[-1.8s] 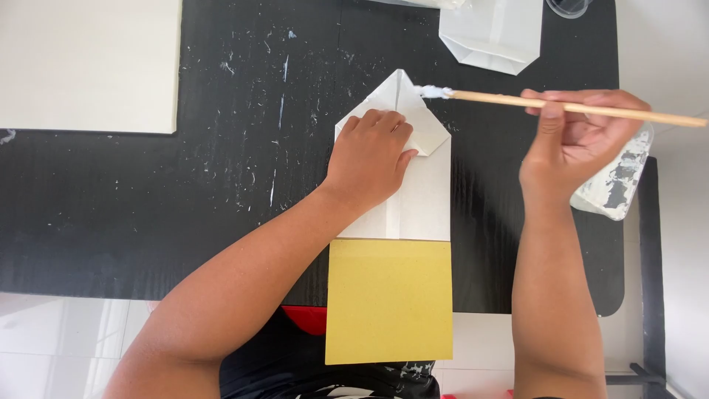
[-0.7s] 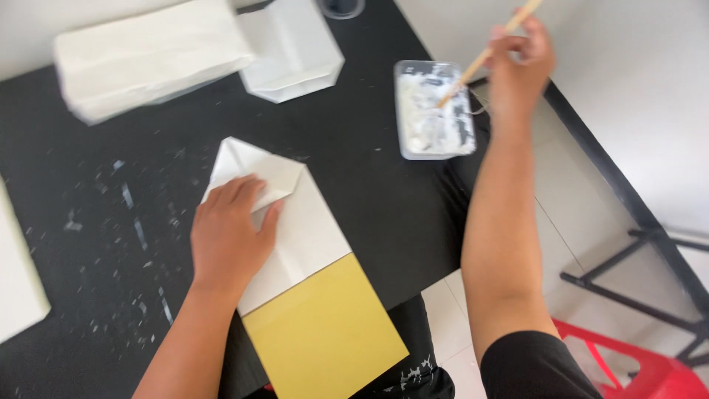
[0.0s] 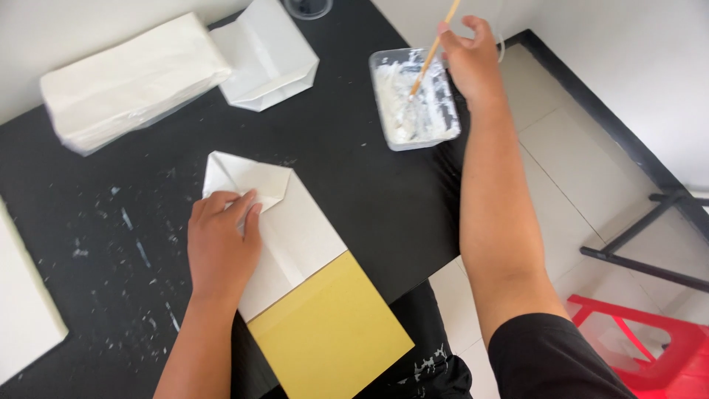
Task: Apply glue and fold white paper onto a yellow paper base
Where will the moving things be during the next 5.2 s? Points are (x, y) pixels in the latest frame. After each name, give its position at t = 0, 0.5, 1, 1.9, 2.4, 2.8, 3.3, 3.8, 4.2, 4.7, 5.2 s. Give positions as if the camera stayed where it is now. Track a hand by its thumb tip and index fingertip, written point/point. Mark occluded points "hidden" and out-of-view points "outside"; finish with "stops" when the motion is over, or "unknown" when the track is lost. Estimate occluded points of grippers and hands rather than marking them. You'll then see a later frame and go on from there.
wooden glue brush: (432, 51) (409, 64) stops
folded white paper bag: (279, 231) (264, 231) (266, 231) stops
left hand: (255, 209)/(252, 193) (231, 210)/(178, 176) (233, 208)/(195, 163) (236, 224)/(231, 209) (233, 222)/(238, 212) (236, 223)/(237, 218) (232, 225)/(226, 214) (232, 224)/(226, 210) (230, 224)/(222, 204) (226, 224)/(206, 214) (232, 223)/(195, 206)
right hand: (443, 25)/(460, 22) (250, 199)/(231, 153) (240, 212)/(218, 154) (237, 210)/(234, 206) (241, 216)/(237, 210) (253, 211)/(249, 200) (252, 212)/(252, 202) (249, 217)/(250, 209) (255, 203)/(247, 188) (255, 196)/(253, 172) (253, 206)/(246, 181)

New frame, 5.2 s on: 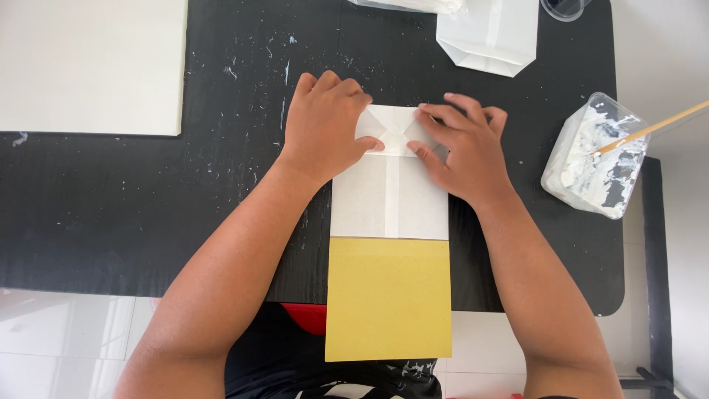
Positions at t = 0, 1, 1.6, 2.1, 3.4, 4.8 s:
left hand: (380, 144)/(363, 106) (374, 138)/(367, 125) (375, 137)/(373, 127) (384, 135)/(382, 115) (377, 153)/(380, 137) (375, 153)/(392, 142)
right hand: (412, 144)/(417, 117) (421, 138)/(423, 112) (415, 143)/(415, 126) (412, 152)/(408, 125) (398, 166)/(397, 138) (419, 163)/(414, 136)

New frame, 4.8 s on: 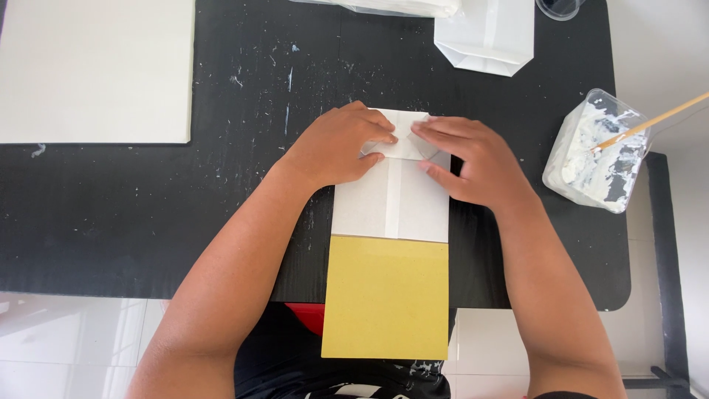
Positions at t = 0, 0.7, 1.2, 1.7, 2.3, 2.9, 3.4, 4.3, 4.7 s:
folded white paper bag: (392, 176) (392, 181) (393, 197) (400, 233) (445, 170) (559, 56) (486, 60) (548, 68) (576, 65)
yellow cardboard template: (387, 297) (386, 304) (389, 322) (404, 341) (394, 290) (350, 63) (300, 58) (314, 54) (321, 55)
left hand: (378, 155)/(394, 144) (375, 159)/(378, 147) (369, 135)/(382, 131) (376, 172)/(382, 163) (403, 110)/(395, 95) (324, 63)/(323, 29) (270, 52)/(269, 17) (237, 34)/outside (229, 33)/outside
right hand: (421, 163)/(416, 137) (430, 153)/(430, 147) (427, 149)/(427, 131) (429, 173)/(425, 158) (502, 122)/(515, 98) (643, 94)/(646, 97) (558, 94)/(553, 97) (604, 78)/(684, 66) (623, 77)/outside

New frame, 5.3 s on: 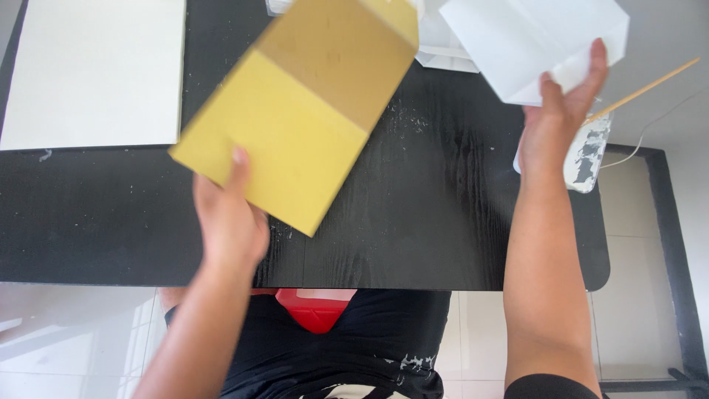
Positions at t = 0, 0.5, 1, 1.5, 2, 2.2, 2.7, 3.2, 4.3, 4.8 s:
folded white paper bag: (537, 42) (491, 30) (501, 18) (476, 19) (483, 18) (473, 19) (455, 21) (463, 15) stops
yellow cardboard template: (308, 98) (353, 174) stops
wrapped stack of white bags: (278, 7) (278, 7) (278, 7) (278, 7) outside outside outside stops
left hand: (237, 148)/(229, 126) (325, 275)/(346, 281) (339, 269)/(357, 271) (369, 37)/(373, 26) (360, 7)/outside outside outside (392, 22)/outside (214, 71)/(237, 46) (220, 72)/(262, 62)
right hand: (541, 79)/(599, 40) (482, 61)/(539, 26) (481, 62)/(553, 31) (479, 54)/(530, 32) (461, 55)/(513, 38) (465, 52)/(503, 37) (443, 59)/(467, 38) (458, 50)/(468, 29) (459, 51)/(450, 42) (454, 55)/(446, 47)

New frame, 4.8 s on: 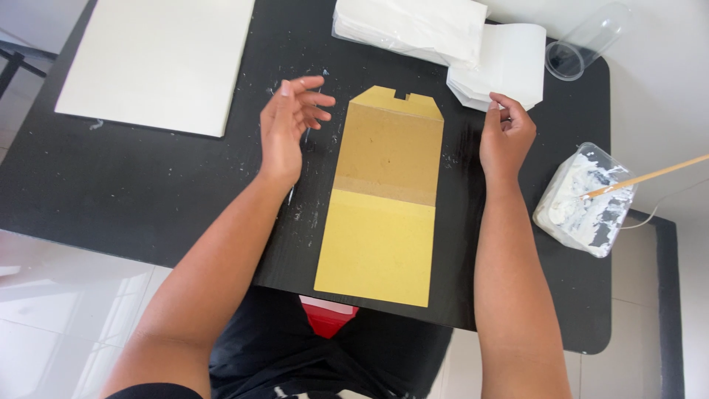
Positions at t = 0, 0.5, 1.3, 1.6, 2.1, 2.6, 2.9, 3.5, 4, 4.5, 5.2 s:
large white paper sheet: (157, 62) (157, 62) (157, 62) (157, 62) (172, 59) (173, 61) (171, 59) (172, 57) (172, 54) (177, 49) (187, 45)
left hand: (283, 87)/(321, 82) (299, 93)/(333, 99) (352, 143)/(367, 140) (283, 140)/(283, 88) (176, 124)/(187, 106) (164, 117)/(168, 82) (168, 115)/(170, 84) (169, 128)/(179, 97) (164, 108)/(171, 70) (160, 93)/(150, 40) (153, 64)/(136, 23)
right hand: (495, 105)/(488, 96) (482, 120)/(486, 102) (479, 121)/(482, 103) (477, 119)/(481, 102) stops

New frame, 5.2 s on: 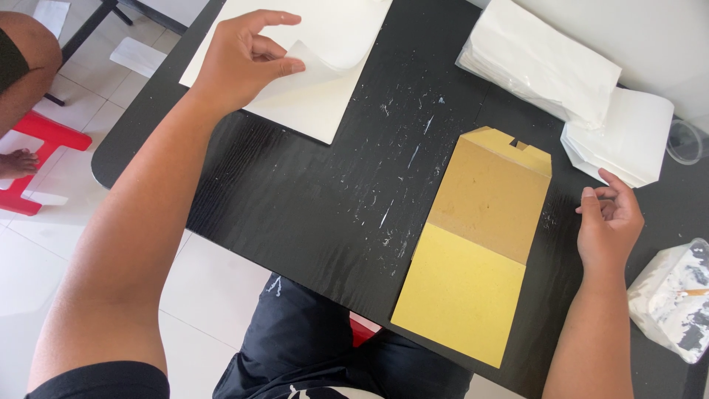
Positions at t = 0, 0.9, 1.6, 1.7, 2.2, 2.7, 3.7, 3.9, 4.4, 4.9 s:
large white paper sheet: (305, 39) (287, 20) (269, 11) (269, 10) outside outside (461, 106) (455, 178) (434, 172) (445, 165)
left hand: (304, 66)/(299, 23) (323, 106)/(328, 86) (297, 108)/(323, 82) (295, 101)/(321, 79) (263, 56)/(295, 51) outside/(213, 11) (308, 108)/(294, 114) (336, 214)/(356, 236) (332, 208)/(358, 207) (333, 191)/(347, 199)
right hand: (590, 190)/(600, 171) (599, 192)/(600, 172) outside outside outside outside (594, 126)/(643, 116) (605, 157)/(626, 153) (572, 184)/(564, 189) (572, 205)/(564, 198)

